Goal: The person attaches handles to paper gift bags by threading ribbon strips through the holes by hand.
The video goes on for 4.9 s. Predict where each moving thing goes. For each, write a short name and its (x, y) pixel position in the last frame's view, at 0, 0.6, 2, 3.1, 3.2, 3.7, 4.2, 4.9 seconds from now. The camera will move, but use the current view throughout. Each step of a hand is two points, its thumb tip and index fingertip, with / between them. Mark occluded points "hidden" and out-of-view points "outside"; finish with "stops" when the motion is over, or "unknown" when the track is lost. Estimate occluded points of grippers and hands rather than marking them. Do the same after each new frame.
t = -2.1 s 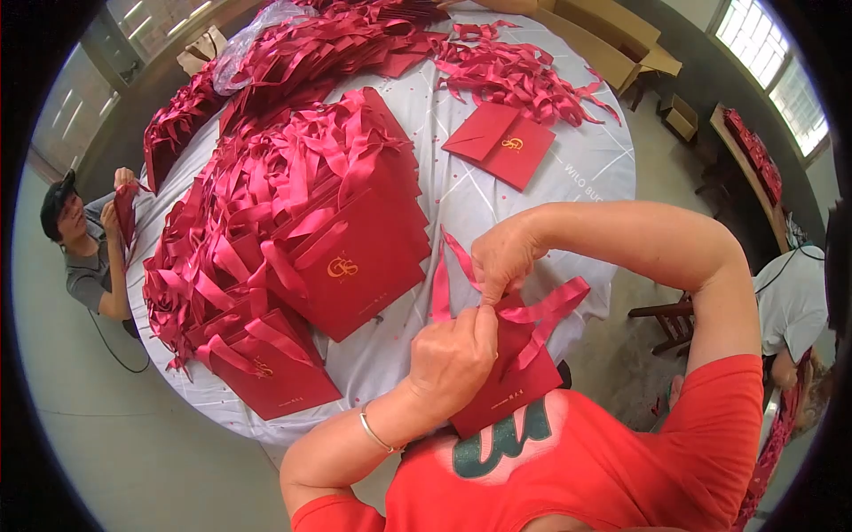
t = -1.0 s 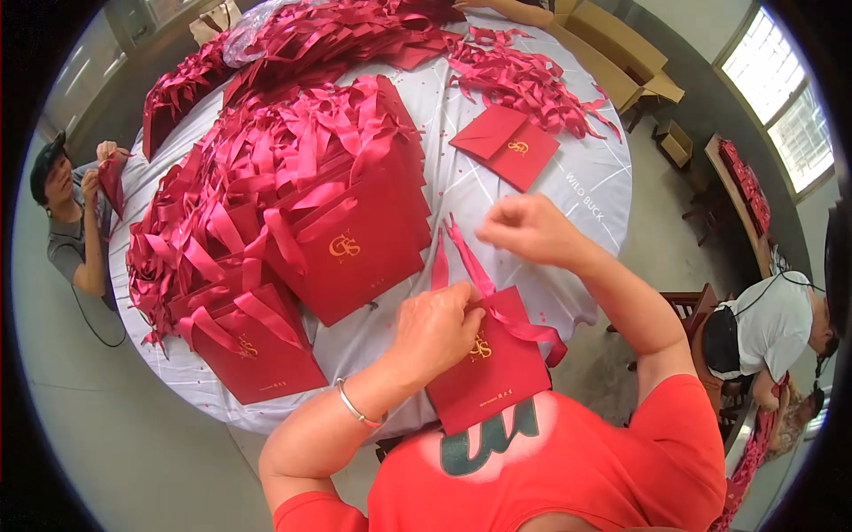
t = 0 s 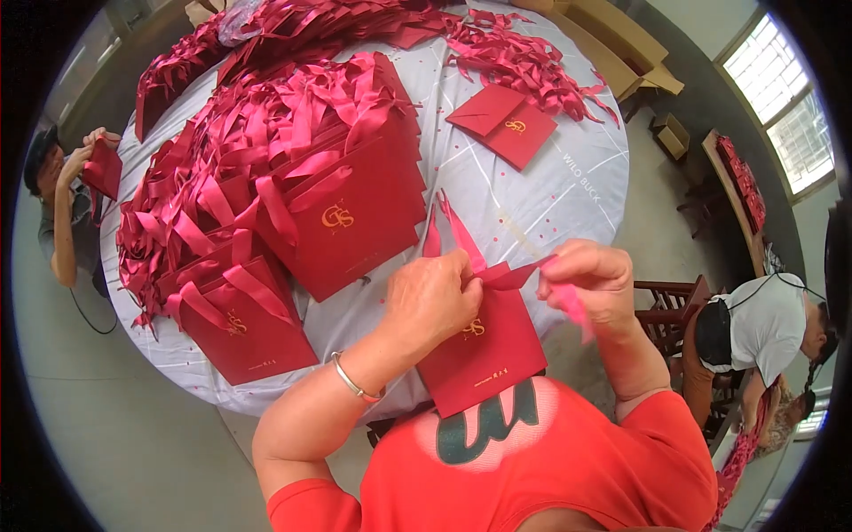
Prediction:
red paper gift bag with gold logo: (479, 340) (478, 336) (487, 333) (487, 338) (487, 338) (495, 336) stops
pink satin ribbon strip: (549, 277) (476, 269) (494, 255) (495, 253) (494, 249) (506, 285) (505, 276) (484, 305)
left hand: (473, 281)/(458, 280) (455, 267)/(464, 260) (440, 289)/(453, 288) (450, 292)/(457, 293) (449, 289)/(457, 291) (450, 302)/(441, 284) (447, 313)/(433, 292) (448, 321)/(449, 287)
right hand: (553, 299)/(548, 275) (476, 277)/(473, 271) (474, 308)/(479, 304) (470, 301)/(479, 302) (468, 301)/(479, 296) (465, 280)/(451, 277) (458, 302)/(436, 300) (438, 235)/(437, 214)

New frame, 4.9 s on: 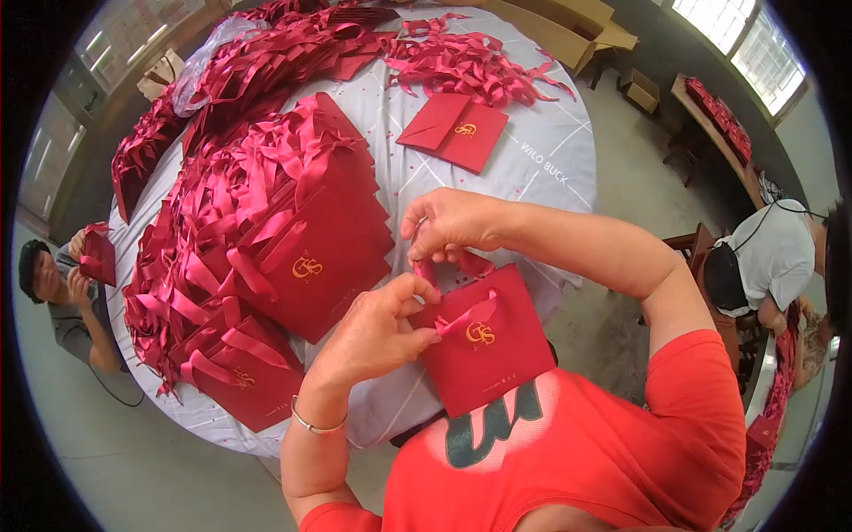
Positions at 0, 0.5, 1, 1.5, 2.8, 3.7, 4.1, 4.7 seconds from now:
red paper gift bag with gold logo: (483, 340) (480, 336) (482, 342) (481, 338) (479, 342) (474, 342) (476, 341) (455, 329)
pink satin ribbon strip: (469, 314) (466, 300) (440, 289) (468, 291) (459, 299) (450, 298) (457, 298) (454, 290)
left hand: (434, 338)/(428, 306) (441, 325)/(425, 300) (432, 309)/(424, 300) (437, 315)/(434, 302) (430, 310)/(426, 304) (431, 317)/(412, 296) (429, 319)/(414, 317) (424, 300)/(408, 293)
right hand: (408, 258)/(405, 237) (414, 256)/(415, 246) (467, 306)/(445, 301) (441, 277)/(447, 276) (403, 270)/(422, 273) (393, 236)/(409, 230) (468, 233)/(478, 231) (485, 277)/(482, 258)

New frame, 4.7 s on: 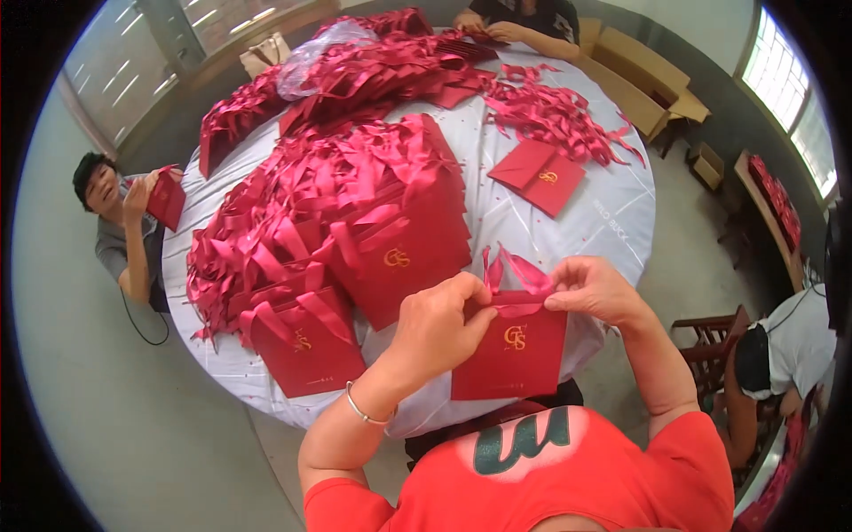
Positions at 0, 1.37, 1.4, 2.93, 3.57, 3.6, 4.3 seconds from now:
red paper gift bag with gold logo: (509, 343) (404, 280) stops
pink satin ribbon strip: (518, 306) (395, 261) stops
red paper gift bag with folded bottom: (537, 177) (537, 177) (537, 177) (512, 342) (504, 373) (503, 370) (505, 364)
left hand: (490, 309)/(479, 299) (469, 302)/(466, 289) (471, 304)/(467, 286) (478, 279)/(486, 266) (495, 322)/(482, 313) (496, 322)/(483, 313) (494, 325)/(478, 320)
right hand: (544, 303)/(543, 288) (474, 187)/(480, 168) (481, 183)/(491, 162) (531, 363)/(518, 367) (525, 341)/(517, 341) (531, 326)/(523, 325) (549, 139)/(562, 139)

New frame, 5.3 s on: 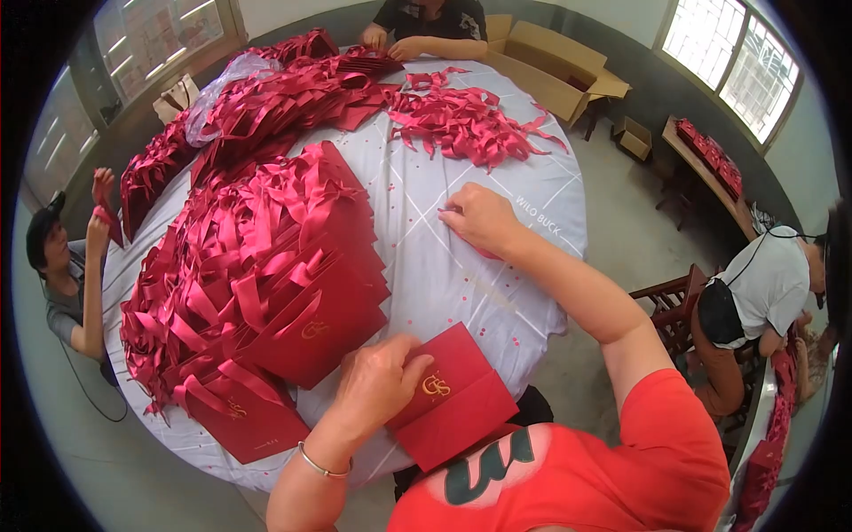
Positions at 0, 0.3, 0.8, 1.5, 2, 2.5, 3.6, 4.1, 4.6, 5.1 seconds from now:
red paper gift bag with folded bottom: (447, 398) (456, 399) (459, 406) (459, 408) (460, 409) (461, 409) stops
pink satin ribbon strip: (482, 249) (490, 280) (521, 257) (512, 260) (505, 267) (507, 267) (503, 272) (497, 341) (497, 347) (476, 325)
left hand: (429, 357)/(414, 351) (427, 360)/(417, 362) (435, 364)/(449, 361) (420, 366)/(446, 363) (439, 371)/(453, 365) (440, 369)/(455, 363) (442, 369)/(445, 362) (443, 377)/(434, 368) (441, 373)/(434, 367) (444, 370)/(438, 361)
right hand: (446, 217)/(456, 208) (453, 264)/(458, 263) (469, 339)/(462, 331) (475, 356)/(474, 347) (482, 346)/(479, 342) (476, 358)/(476, 350) (456, 359)/(462, 351) (450, 356)/(439, 353) (450, 360)/(437, 354) (448, 279)/(454, 276)

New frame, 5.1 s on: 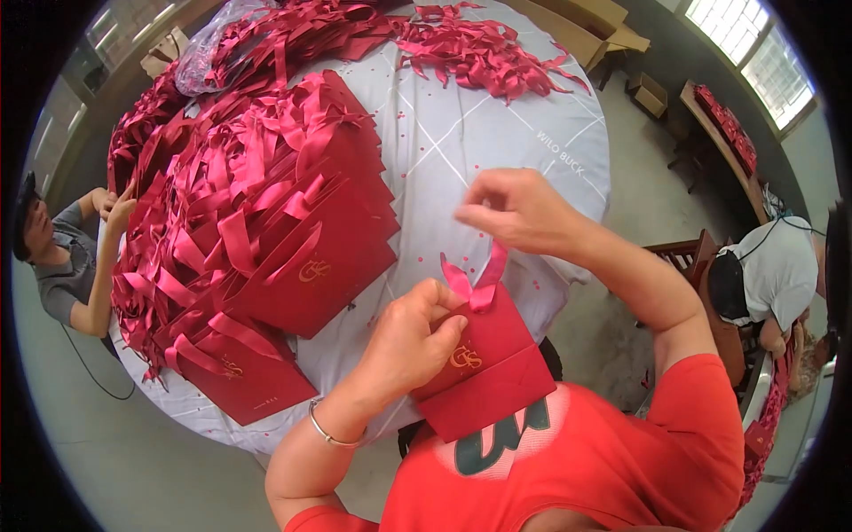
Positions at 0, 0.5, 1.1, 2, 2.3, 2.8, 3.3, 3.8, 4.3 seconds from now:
pink satin ribbon strip: (494, 269) (489, 273) (489, 276) (484, 247) (461, 234) (499, 238) (514, 223) (444, 278) (470, 279)
left hand: (458, 318)/(452, 308) (461, 317)/(464, 297) (457, 318)/(463, 297) (463, 311)/(466, 300) (470, 316)/(467, 303) (465, 308)/(462, 301) (449, 316)/(452, 296) (438, 319)/(446, 303) (428, 335)/(442, 325)
right hand: (464, 216)/(470, 214) (454, 222)/(475, 225) (438, 246)/(452, 244) (487, 264)/(510, 278) (469, 268)/(472, 270) (522, 169)/(529, 165) (550, 130)/(545, 111) (471, 303)/(472, 292) (492, 291)/(485, 280)

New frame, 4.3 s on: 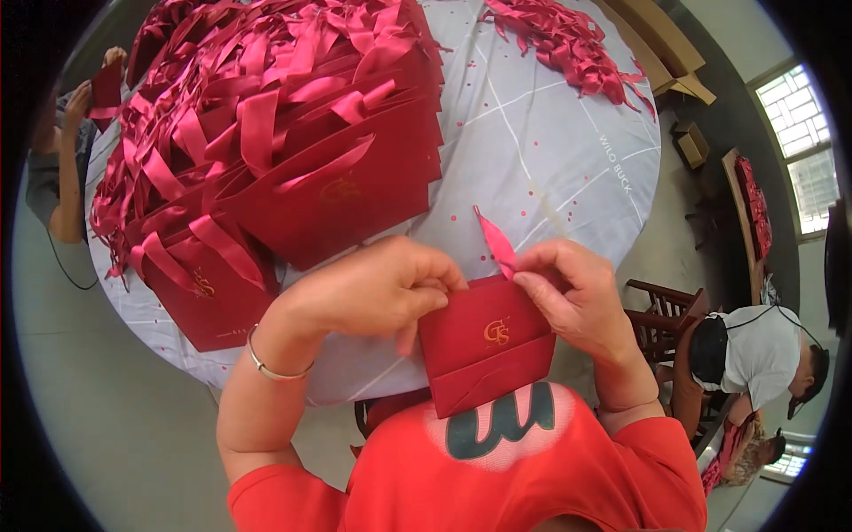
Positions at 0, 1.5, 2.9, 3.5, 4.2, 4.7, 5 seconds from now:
red paper gift bag with folded bottom: (487, 342) (485, 346) (493, 351) (494, 358) (492, 368) (499, 355) (505, 359)
pink satin ribbon strip: (506, 258) (538, 272) (514, 270) (551, 278) (540, 272) (519, 326) (524, 338)
left hand: (444, 305)/(460, 297) (443, 297)/(461, 309) (463, 305)/(472, 311) (464, 308)/(473, 310) (442, 314)/(465, 315) (464, 318)/(457, 313) (465, 325)/(463, 323)
right hand: (525, 278)/(522, 264) (489, 317)/(494, 311) (523, 296)/(525, 287) (498, 325)/(501, 319) (476, 329)/(484, 310) (565, 352)/(547, 310) (518, 278)/(493, 258)

